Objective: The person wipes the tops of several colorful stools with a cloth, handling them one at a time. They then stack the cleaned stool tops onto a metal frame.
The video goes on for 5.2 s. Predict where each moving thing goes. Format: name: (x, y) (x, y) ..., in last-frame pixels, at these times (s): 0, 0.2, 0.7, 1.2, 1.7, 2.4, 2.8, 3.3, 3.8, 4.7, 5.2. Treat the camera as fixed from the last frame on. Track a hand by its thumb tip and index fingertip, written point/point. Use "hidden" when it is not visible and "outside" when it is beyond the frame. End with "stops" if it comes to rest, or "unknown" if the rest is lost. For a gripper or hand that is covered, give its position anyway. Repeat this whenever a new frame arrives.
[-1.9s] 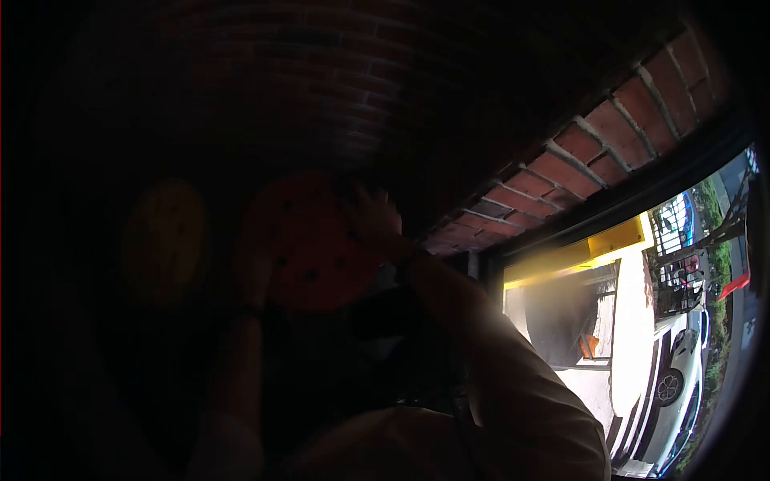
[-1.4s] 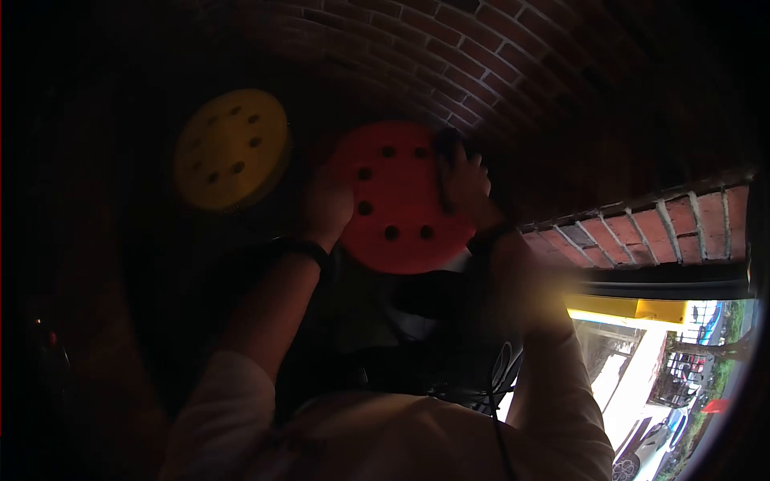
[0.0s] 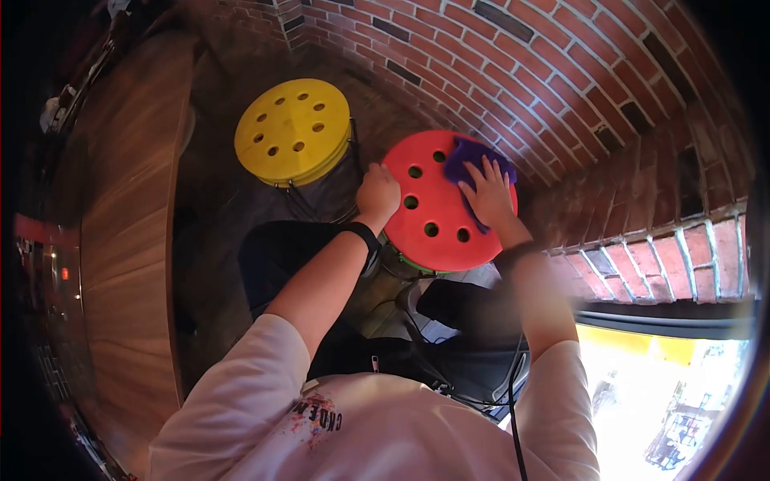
purple cloth: (476, 168) (462, 149) (474, 215) (470, 157) (453, 198) (495, 194) (500, 198) (498, 202) (501, 203) (510, 208) (550, 208)
red stool with metal legs: (446, 201) (446, 201) (446, 201) (446, 201) (446, 201) (446, 201) (446, 201) (446, 201) (446, 201) (448, 198) (472, 178)
left hand: (385, 166)/(381, 174) (385, 166)/(380, 175) (383, 166)/(381, 175) (383, 167)/(382, 176) (383, 167)/(380, 176) (382, 167)/(380, 176) (381, 167)/(379, 176) (391, 168)/(379, 178) (386, 170)/(378, 179) (390, 167)/(377, 171) (400, 138)/(407, 152)
right hand: (461, 185)/(467, 162) (441, 160)/(449, 139) (466, 247)/(462, 219) (461, 174)/(467, 151) (445, 234)/(441, 206) (485, 217)/(496, 195) (487, 223)/(500, 202) (488, 218)/(504, 200) (489, 215)/(506, 198) (498, 216)/(526, 208) (543, 200)/(543, 195)

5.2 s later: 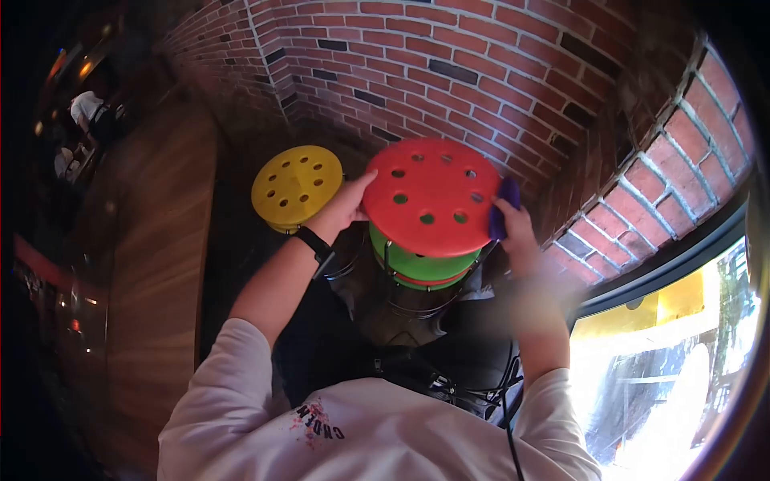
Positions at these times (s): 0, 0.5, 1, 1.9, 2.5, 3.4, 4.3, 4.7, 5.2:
purple cloth: (504, 204) (577, 37) outside (330, 64) (327, 133) (352, 147) (429, 218) (448, 218) (408, 178)
red stool with metal legs: (433, 194) (422, 49) (278, 45) (273, 109) (283, 165) (291, 176) stops
left hand: (374, 171)/(382, 184) (255, 30)/(284, 30) (163, 84)/(178, 83) (223, 131)/(226, 134) (250, 190)/(252, 192) (265, 199)/(275, 203) (348, 205)/(344, 207) (380, 218)/(366, 209) (382, 219)/(368, 209)
right hand: (494, 197)/(498, 197) (566, 33)/(548, 31) (391, 1)/outside (322, 69)/(324, 67) (320, 135)/(323, 126) (353, 138)/(356, 135) (420, 228)/(425, 218) (441, 240)/(443, 221) (394, 194)/(399, 180)

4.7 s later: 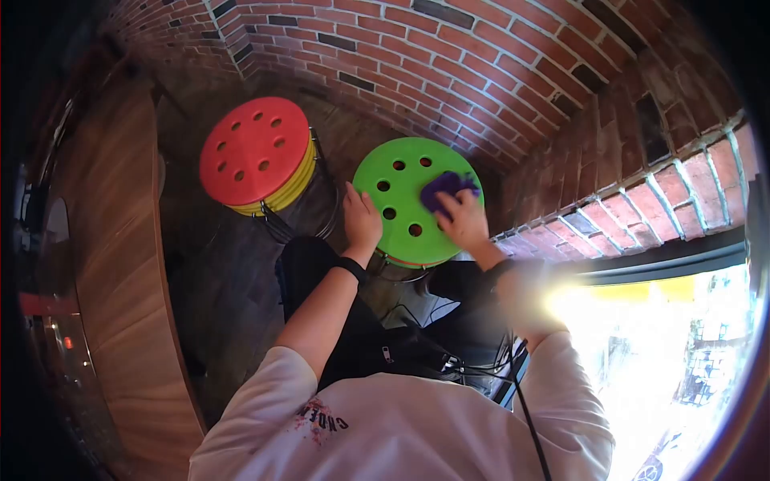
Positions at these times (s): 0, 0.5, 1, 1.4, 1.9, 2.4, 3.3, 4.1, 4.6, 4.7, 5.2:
purple cloth: (446, 191) (395, 141) (450, 141) (385, 148) (384, 152) (399, 149) (447, 150) (459, 167) (412, 165) (420, 186) (399, 142)
right hand: (439, 216)/(440, 194) (378, 160)/(383, 143) (433, 146)/(443, 139) (369, 163)/(377, 152) (364, 171)/(369, 159) (382, 163)/(386, 153) (432, 159)/(439, 149) (451, 178)/(457, 168) (400, 183)/(403, 172) (410, 204)/(410, 191) (379, 153)/(386, 144)

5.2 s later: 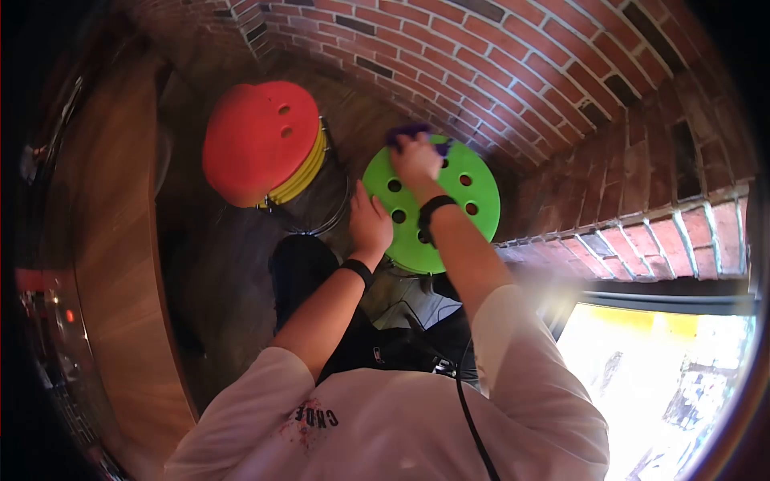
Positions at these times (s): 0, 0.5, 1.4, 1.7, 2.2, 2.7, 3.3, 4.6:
purple cloth: (415, 139) (476, 157) (481, 166) (480, 186) (438, 230) (456, 158) (453, 209) (450, 203)
right hand: (393, 150)/(401, 140) (468, 164)/(476, 154) (474, 174)/(482, 166) (464, 196)/(470, 185) (428, 254)/(428, 236) (444, 169)/(449, 156) (441, 226)/(443, 212) (435, 218)/(438, 206)

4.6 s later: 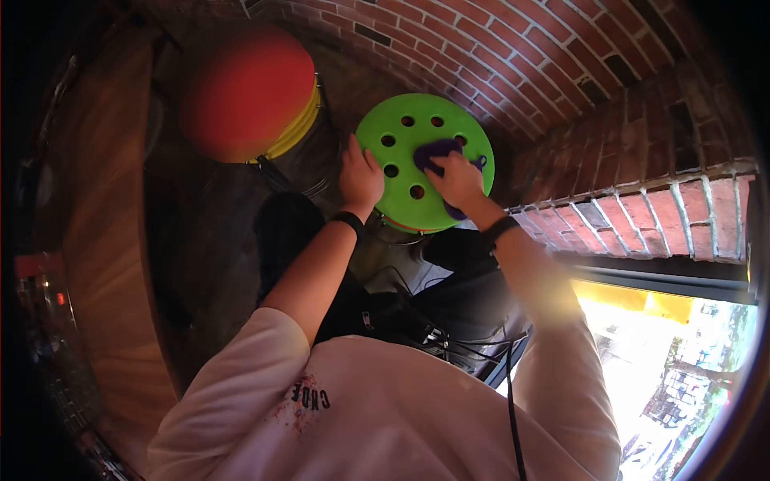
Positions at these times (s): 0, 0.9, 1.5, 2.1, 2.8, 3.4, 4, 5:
purple cloth: (444, 160) (456, 123) (446, 192) (400, 172) (376, 169) (370, 133) (464, 122) (463, 156)
left hand: (369, 152)/(353, 135) (369, 151)/(353, 133) (367, 152)/(351, 134) (343, 151)/(356, 159) (327, 147)/(359, 163) (337, 152)/(360, 164) (349, 155)/(363, 162) (354, 154)/(363, 162)
right hand: (429, 174)/(432, 163) (448, 130)/(455, 121) (432, 212)/(436, 195) (389, 193)/(390, 178) (370, 194)/(369, 178) (358, 149)/(361, 135) (452, 120)/(463, 113) (449, 163)/(456, 152)

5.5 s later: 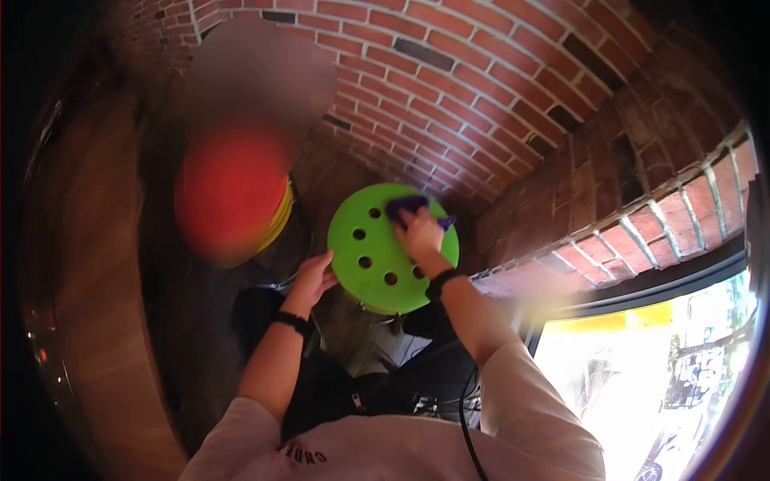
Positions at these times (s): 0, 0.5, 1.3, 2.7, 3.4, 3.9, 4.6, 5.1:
purple cloth: (413, 212) (436, 206) (378, 255) (450, 236) (408, 263) (458, 276) (573, 192) (618, 49)
green stool with metal legs: (392, 247) (392, 247) (392, 247) (392, 247) (391, 245) (393, 243) (458, 119) outside
left hand: (329, 251)/(337, 255) (329, 251)/(338, 255) (331, 250)/(338, 254) (330, 249)/(339, 253) (331, 249)/(339, 256) (329, 246)/(340, 250) (343, 91)/(362, 97) unknown
right hand: (397, 227)/(402, 213) (418, 212)/(426, 205) (369, 277)/(372, 261) (440, 241)/(449, 230) (401, 270)/(409, 249) (458, 247)/(447, 247) (578, 156)/(551, 143) outside

